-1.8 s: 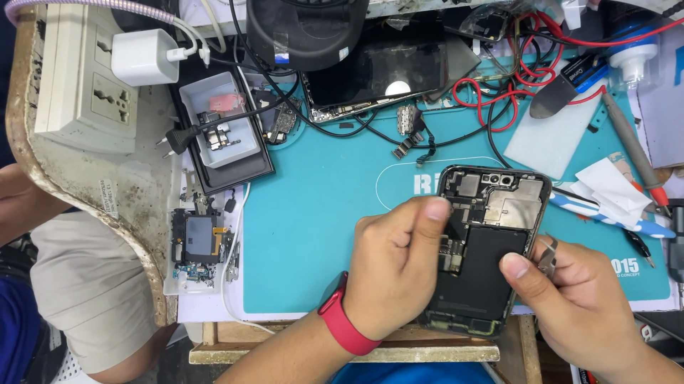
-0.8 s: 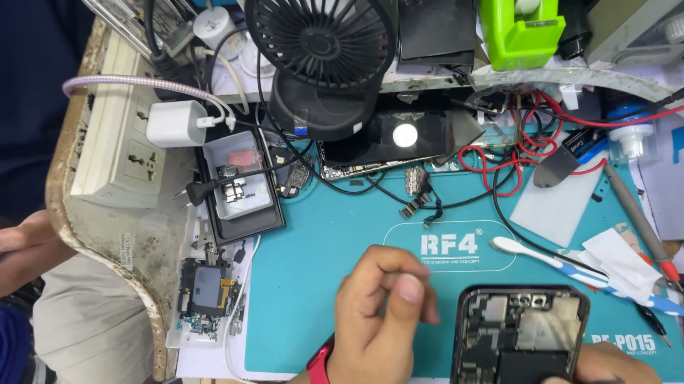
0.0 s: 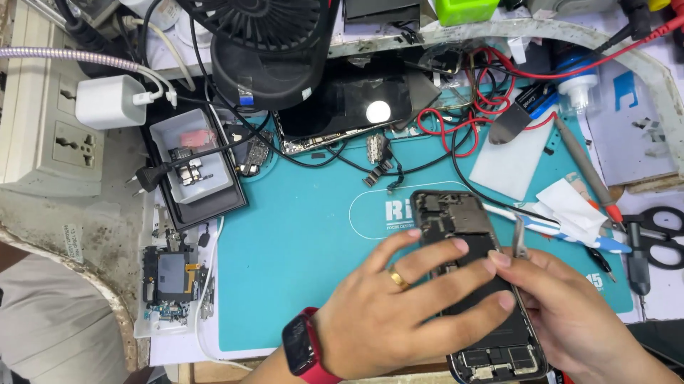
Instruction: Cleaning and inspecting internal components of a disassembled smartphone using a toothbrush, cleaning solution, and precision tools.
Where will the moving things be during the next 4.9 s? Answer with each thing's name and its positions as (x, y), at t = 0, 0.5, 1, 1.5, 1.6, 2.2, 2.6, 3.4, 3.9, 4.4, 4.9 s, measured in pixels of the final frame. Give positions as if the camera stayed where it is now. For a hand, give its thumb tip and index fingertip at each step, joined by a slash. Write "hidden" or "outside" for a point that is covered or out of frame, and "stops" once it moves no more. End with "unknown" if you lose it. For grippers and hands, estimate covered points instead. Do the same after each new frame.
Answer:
opened smartphone body: (478, 286) (459, 302) (455, 291) (427, 279) (421, 279) (408, 288) (402, 280) (407, 283) (406, 294) (393, 294) (383, 306)
curved metal tweezers: (518, 239) (521, 251) (558, 314) (512, 333) (516, 314) (486, 257) stops
needle-tip solution bottle: hidden hidden hidden hidden hidden outside (674, 309) (598, 313) hidden hidden hidden
blue and white toothbrush: (556, 229) (556, 229) (556, 229) (556, 229) (556, 229) (556, 229) (556, 229) (556, 229) (556, 229) (556, 229) (513, 222)
left hand: (465, 323)/(496, 302) (418, 291)/(458, 302) (441, 300)/(452, 293) (407, 282)/(426, 276) (407, 295)/(414, 272) (420, 283)/(423, 286) (370, 284)/(397, 274) (369, 282)/(399, 279) (430, 305)/(439, 311) (431, 317)/(432, 314) (363, 316)/(372, 316)
right hand: (497, 257)/(495, 274) (525, 262)/(494, 278) (568, 308)/(545, 272) (551, 348)/(535, 320) (550, 314)/(536, 290) outside (644, 315)/(681, 273) (603, 310)/(601, 304) unknown

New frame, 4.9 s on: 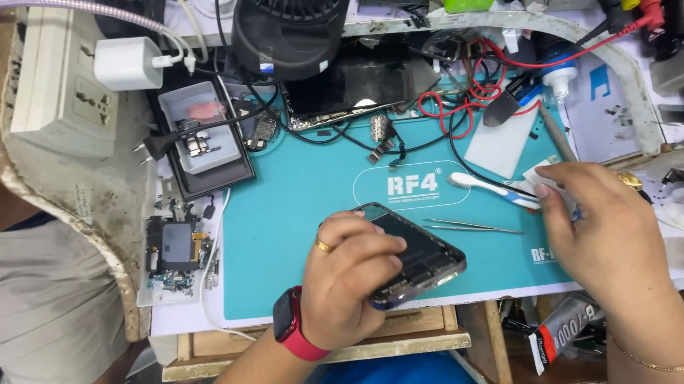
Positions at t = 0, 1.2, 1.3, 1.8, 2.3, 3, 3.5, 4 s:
opened smartphone body: (404, 256) (405, 258) (407, 258) (405, 262) (405, 261) (396, 255) (390, 254) (394, 261)
curved metal tweezers: (473, 226) (483, 303) (481, 302) (487, 306) (499, 312) (468, 229) stops
crumpled white wipe: (543, 177) (543, 177) (543, 177) (543, 177) (543, 177) (544, 182) (426, 305) (455, 305)
blue and white toothbrush: (508, 194) (521, 203) stops
left hand: (384, 266)/(393, 265) (363, 268)/(390, 270) (360, 271)/(391, 272) (373, 266)/(402, 276) (379, 266)/(403, 277) (386, 264)/(396, 269) (373, 265)/(397, 272) (394, 273)/(408, 282)
right hand: (550, 188)/(546, 173) (532, 330)/(502, 301) (534, 316)/(497, 298) (505, 381)/(497, 305) (553, 353)/(520, 300) (566, 194)/(564, 189) (444, 283)/(436, 273) (448, 280)/(446, 269)

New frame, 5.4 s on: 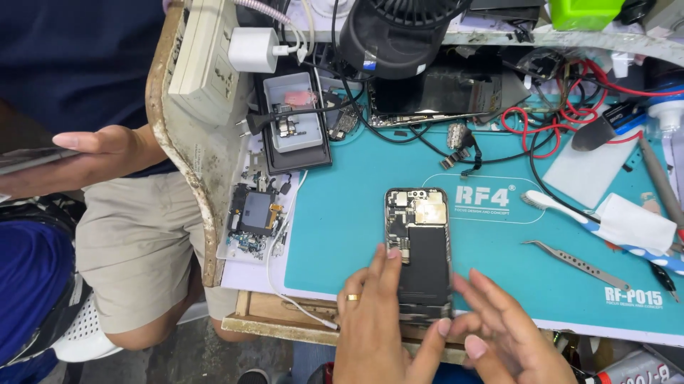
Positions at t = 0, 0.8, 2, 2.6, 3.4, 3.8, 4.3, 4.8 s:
opened smartphone body: (418, 254) (457, 255) (450, 253) (363, 203) (374, 204) stops
crumpled white wipe: (636, 224) (627, 217) (529, 248) hidden hidden hidden (632, 182) (632, 182)
phone display panel with sensor flex: hidden hidden hidden hidden (522, 71) (554, 148) (450, 279) (467, 273)
left hand: (441, 317)/(393, 249) (419, 292)/(451, 232) (427, 292)/(437, 228) (359, 239)/(349, 185) (409, 120)/(423, 104) (424, 129)/(422, 101) (442, 306)/(437, 246) (472, 310)/(475, 248)
right hand: (471, 334)/(473, 270) (669, 239)/(655, 213) (566, 249)/(530, 226) (551, 102)/(538, 68) (550, 107)/(562, 126) (618, 182)/(627, 186) (501, 339)/(516, 296) outside

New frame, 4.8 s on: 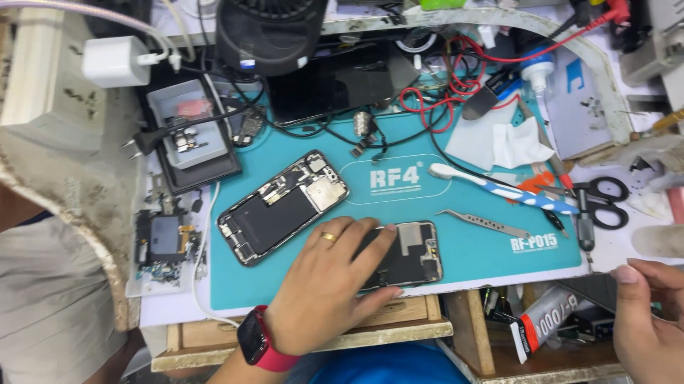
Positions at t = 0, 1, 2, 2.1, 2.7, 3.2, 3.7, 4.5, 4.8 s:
black precision screwdriver: (585, 221) (593, 212) (475, 235) (474, 235) (453, 240) (453, 240) (458, 240) (504, 208) (511, 200)
left hand: (398, 290)/(389, 230) (399, 291)/(390, 236) (395, 289)/(387, 234) (394, 290)/(386, 234) (392, 294)/(383, 236) (391, 294)/(383, 237) (390, 310)/(381, 238) (380, 207)/(409, 182) (372, 193)/(399, 168)
right hand: (626, 269)/(630, 265) (600, 236)/(620, 203) (460, 247)/(486, 212) (459, 247)/(484, 213) (443, 254)/(457, 234) (451, 258)/(464, 229) (454, 253)/(474, 225) (483, 214)/(529, 199) (487, 206)/(529, 186)

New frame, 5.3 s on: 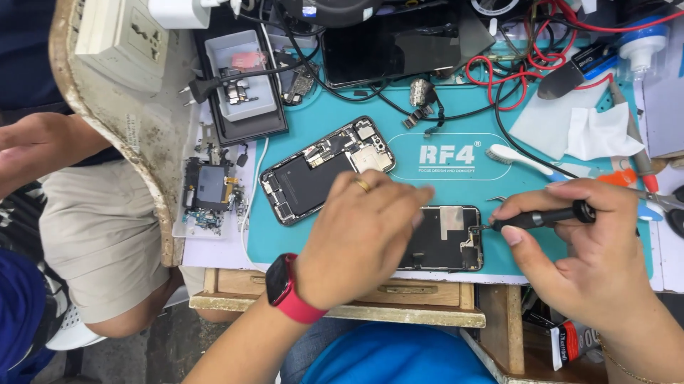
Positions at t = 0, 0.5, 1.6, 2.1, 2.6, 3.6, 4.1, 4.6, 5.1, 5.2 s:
phone display panel with sensor flex: (427, 238) (412, 237) (409, 240) (417, 248) stops
phone display panel: hidden hidden hidden hidden hidden outside (144, 335) (290, 271) (328, 239) (338, 224)
black precision screwdriver: (540, 218) (521, 229) (515, 248) (512, 251) (513, 252) (525, 245) (518, 241) (519, 245) stops
left hand: (411, 220)/(429, 198) (449, 288)/(453, 249) (424, 250)/(442, 233) outside outside outside (79, 365)/(182, 266) (242, 261)/(353, 203) (281, 219)/(382, 189) (287, 199)/(392, 176)
right hand: (513, 232)/(558, 199) (500, 245)/(531, 212) (494, 262)/(520, 238) (489, 266)/(519, 239) (493, 266)/(524, 244) (502, 253)/(535, 233) (493, 245)/(501, 226) (497, 251)/(533, 235) (493, 257)/(527, 237) (496, 259)/(529, 234)

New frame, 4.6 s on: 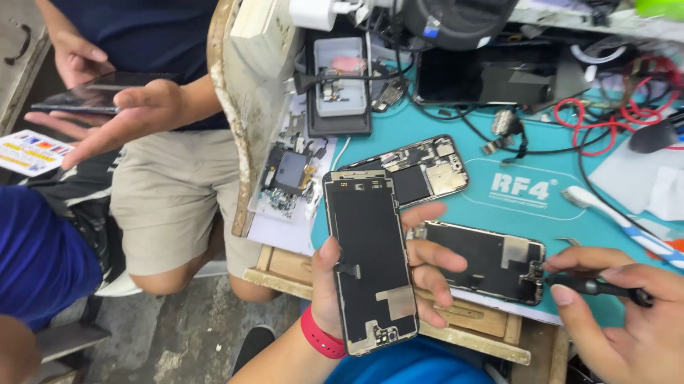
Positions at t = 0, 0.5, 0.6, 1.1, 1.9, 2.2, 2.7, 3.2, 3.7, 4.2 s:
phone display panel: (370, 261) (409, 240) (423, 228) (497, 162) (543, 138) (569, 137) (618, 136) (675, 135) (649, 153) (649, 153)
black precision screwdriver: (594, 287) (586, 294) (591, 292) (582, 297) (570, 283) (566, 278) (560, 272) (593, 290) (611, 297) (598, 291)
left hand: (329, 242)/(435, 211) (370, 212)/(467, 204) (379, 195)/(482, 194) (490, 122)/(526, 157) (518, 103)/(552, 126) (339, 70)/(394, 94) (494, 155)/(511, 156) outside/(643, 96) (605, 247)/(621, 202) (397, 280)/(402, 276)
right hand: (566, 288)/(613, 279) (556, 294)/(600, 281) (563, 297)/(608, 278) (571, 311)/(595, 288) unknown

